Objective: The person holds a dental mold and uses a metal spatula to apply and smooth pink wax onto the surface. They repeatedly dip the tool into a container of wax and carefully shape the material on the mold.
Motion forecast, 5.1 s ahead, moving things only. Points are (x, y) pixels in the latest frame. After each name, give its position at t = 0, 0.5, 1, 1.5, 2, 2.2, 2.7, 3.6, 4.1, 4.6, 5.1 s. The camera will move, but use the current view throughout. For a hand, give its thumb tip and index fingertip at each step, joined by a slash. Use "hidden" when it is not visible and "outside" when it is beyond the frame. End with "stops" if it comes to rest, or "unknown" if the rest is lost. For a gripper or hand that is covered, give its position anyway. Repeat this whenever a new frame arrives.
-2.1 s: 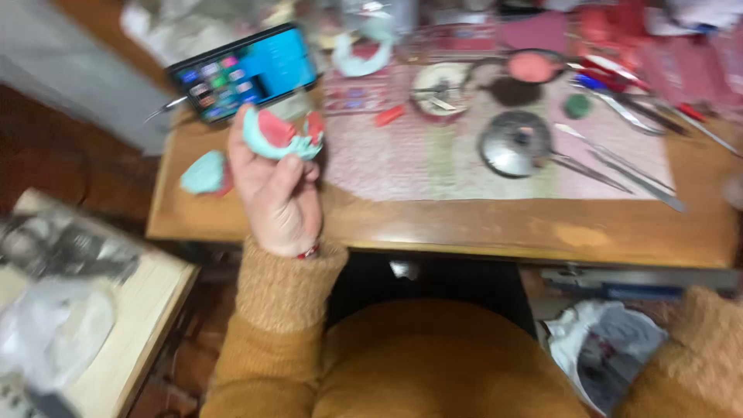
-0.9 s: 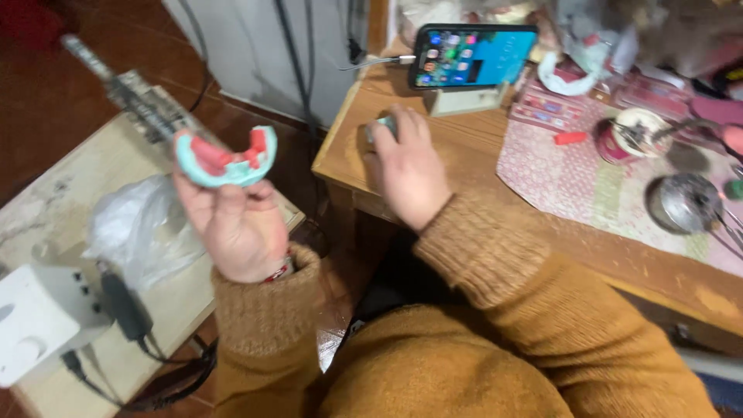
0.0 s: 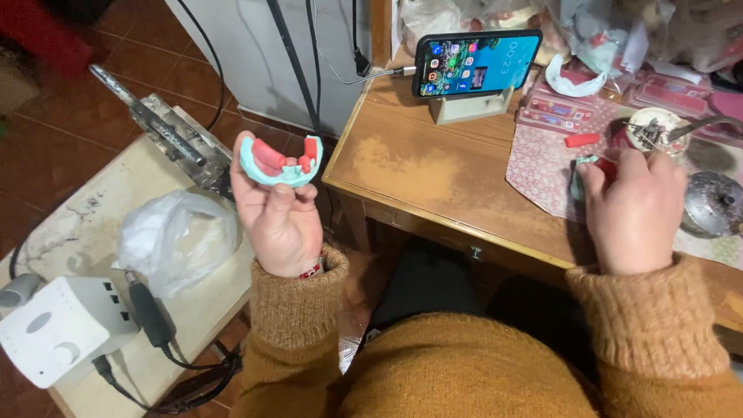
horseshoe-shaped turquoise dental mold with pink wax sections: (280, 167) (265, 143) (422, 137) (441, 146) (424, 152) (423, 152) (423, 156) (419, 157) (407, 162) (408, 165) (415, 166)
left hand: (281, 183)/(244, 139) (272, 161)/(222, 99) (419, 155)/(421, 98) (430, 172)/(422, 139) (390, 161)/(415, 151) (394, 160)/(415, 153) (394, 164)/(414, 158) (396, 166)/(410, 161) (383, 164)/(399, 161) (386, 168)/(399, 167) (390, 183)/(412, 170)
right hand: (587, 169)/(613, 164) (341, 212)/(360, 143) (471, 149)/(463, 139) (477, 148)/(468, 131) (462, 160)/(438, 140) (462, 157)/(439, 143) (464, 158)/(438, 148) (458, 157)/(437, 152) (451, 159)/(424, 154) (451, 158)/(428, 157) (456, 165)/(427, 152)

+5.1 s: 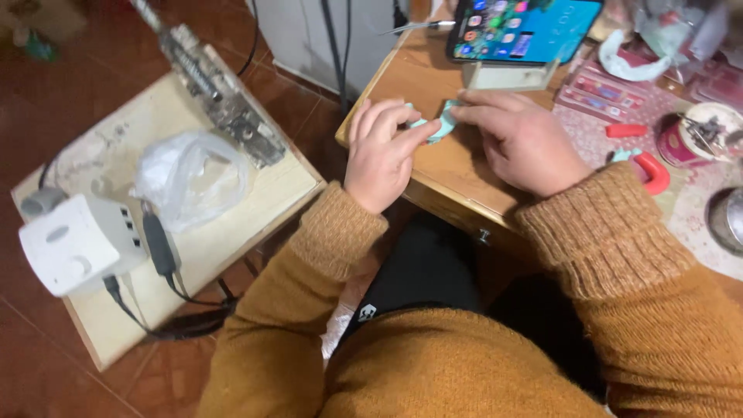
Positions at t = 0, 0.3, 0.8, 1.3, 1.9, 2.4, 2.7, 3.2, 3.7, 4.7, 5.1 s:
horseshoe-shaped turquoise dental mold with pink wax sections: (439, 124) (427, 131) (434, 139) (438, 97) stops
turquoise dental mold with red wax rim and pink palate: (642, 168) (642, 168) (642, 168) (642, 168) (642, 168) (642, 168) (642, 168) (642, 168) (645, 169) (668, 221) (717, 150)
left hand: (409, 141)/(435, 129) (413, 153)/(436, 136) (421, 170)/(444, 145) (457, 220)/(481, 178) (593, 205)/(590, 119) (665, 208)/(718, 107) (723, 180)/outside (725, 179)/outside (683, 202)/(720, 100) (694, 243)/outside outside
right hand: (485, 135)/(456, 112) (476, 146)/(452, 130) (489, 182)/(484, 138) (594, 266)/(629, 214) outside outside outside outside outside (717, 251)/outside outside

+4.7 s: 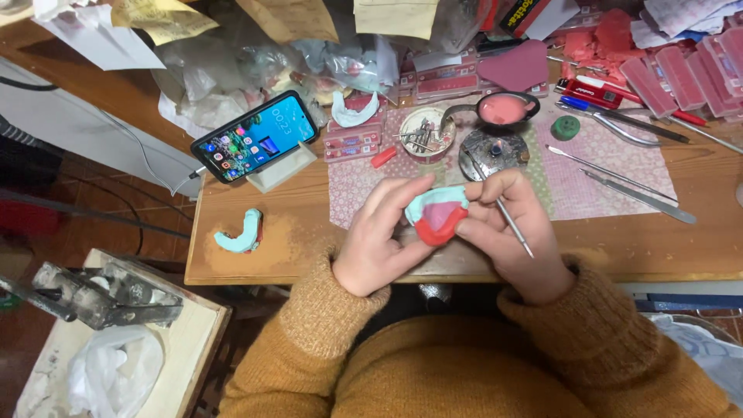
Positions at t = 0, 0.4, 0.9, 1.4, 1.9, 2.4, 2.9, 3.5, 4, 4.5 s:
turquoise dental mold with red wax rim and pink palate: (437, 215) (407, 160) (434, 153) (429, 138) (430, 135) (440, 145) (446, 148) (440, 145) (439, 145) (446, 154)
metal wax spatula: (505, 211) (572, 161) (581, 154) (575, 147) (571, 148) (573, 151) (568, 148) stops
left hand: (434, 241)/(430, 179) (417, 196)/(410, 123) (444, 179)/(440, 115) (438, 175)/(431, 105) (443, 165)/(429, 105) (439, 168)/(436, 105) (439, 168)/(447, 104) (442, 171)/(438, 99) (439, 176)/(443, 100) (439, 176)/(452, 105)
right hand: (464, 227)/(485, 199) (554, 149)/(534, 146) (553, 146)/(546, 140) (561, 144)/(547, 140) (577, 138)/(551, 140) (572, 143)/(550, 141) (568, 145)/(548, 142) (571, 145)/(549, 141) (566, 147)/(546, 141) (559, 150)/(545, 143)

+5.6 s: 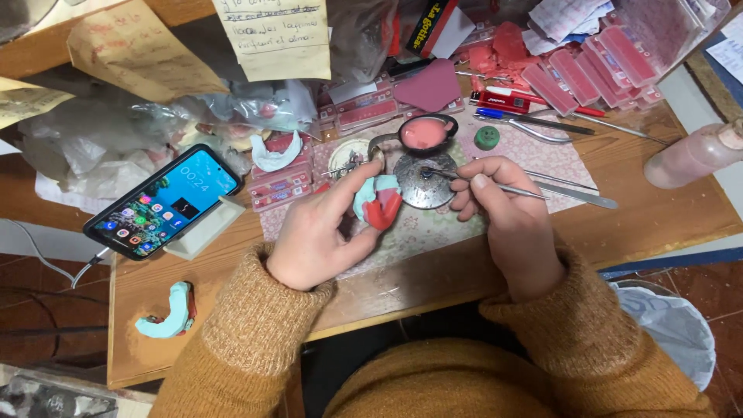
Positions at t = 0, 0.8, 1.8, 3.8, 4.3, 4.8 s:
metal wax spatula: (488, 183) (489, 182) (487, 182) (486, 183) (485, 183) (469, 222)
right hand: (477, 179)/(463, 174) (480, 178)/(465, 172) (481, 177)/(465, 173) (481, 178)/(464, 173) (480, 178)/(465, 173) (460, 219)/(436, 213)

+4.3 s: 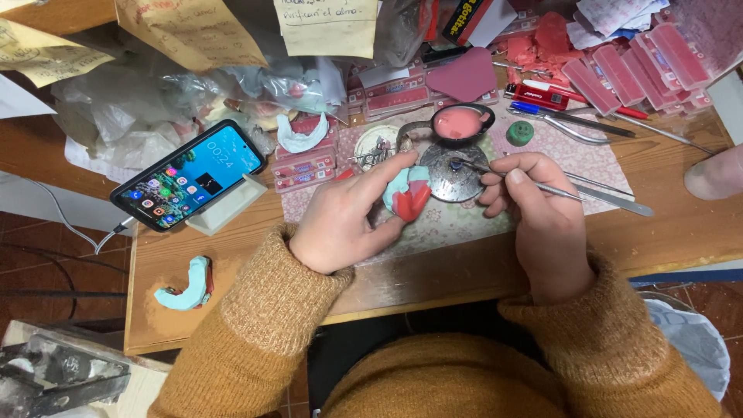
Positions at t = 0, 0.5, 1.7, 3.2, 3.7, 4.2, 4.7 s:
turquoise dental mold with red wax rim and pink palate: (407, 193) (408, 193) (407, 196) (406, 197) (406, 197) (406, 198) (410, 211)
metal wax spatula: (519, 180) (501, 218) (486, 223) (483, 229) (481, 232) (481, 226) (491, 224)
left hand: (399, 222)/(411, 152) (399, 222)/(411, 155) (400, 223)/(410, 159) (398, 220)/(411, 160) (398, 222)/(410, 160) (393, 224)/(412, 160) (393, 234)/(425, 176)
right hand: (514, 174)/(498, 168) (493, 215)/(466, 207) (483, 223)/(460, 217) (479, 225)/(459, 216) (478, 228)/(459, 219) (479, 228)/(458, 219) (481, 223)/(469, 220)

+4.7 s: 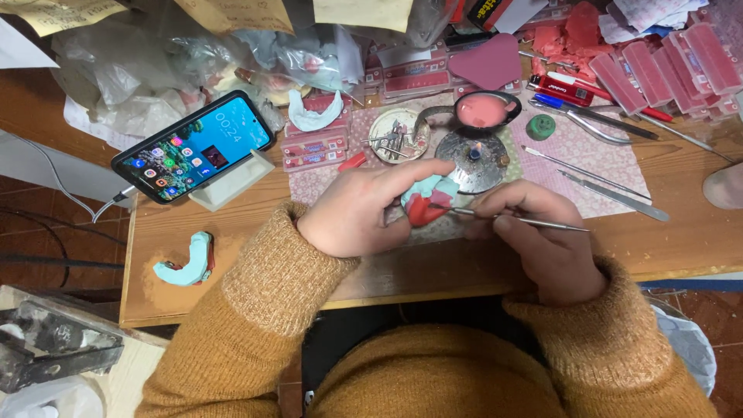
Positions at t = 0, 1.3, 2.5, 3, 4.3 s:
turquoise dental mold with red wax rim and pink palate: (428, 200) (426, 196) (420, 174) (408, 170) (407, 156)
metal wax spatula: (511, 218) (526, 213) (558, 188) (545, 177) (554, 146)
left hand: (408, 222)/(449, 163) (409, 217)/(445, 160) (414, 201)/(420, 140) (418, 203)/(412, 123) (413, 194)/(413, 114)
right hand: (501, 217)/(488, 213) (518, 212)/(505, 209) (542, 181)/(527, 171) (537, 167)/(516, 157) (554, 137)/(534, 136)

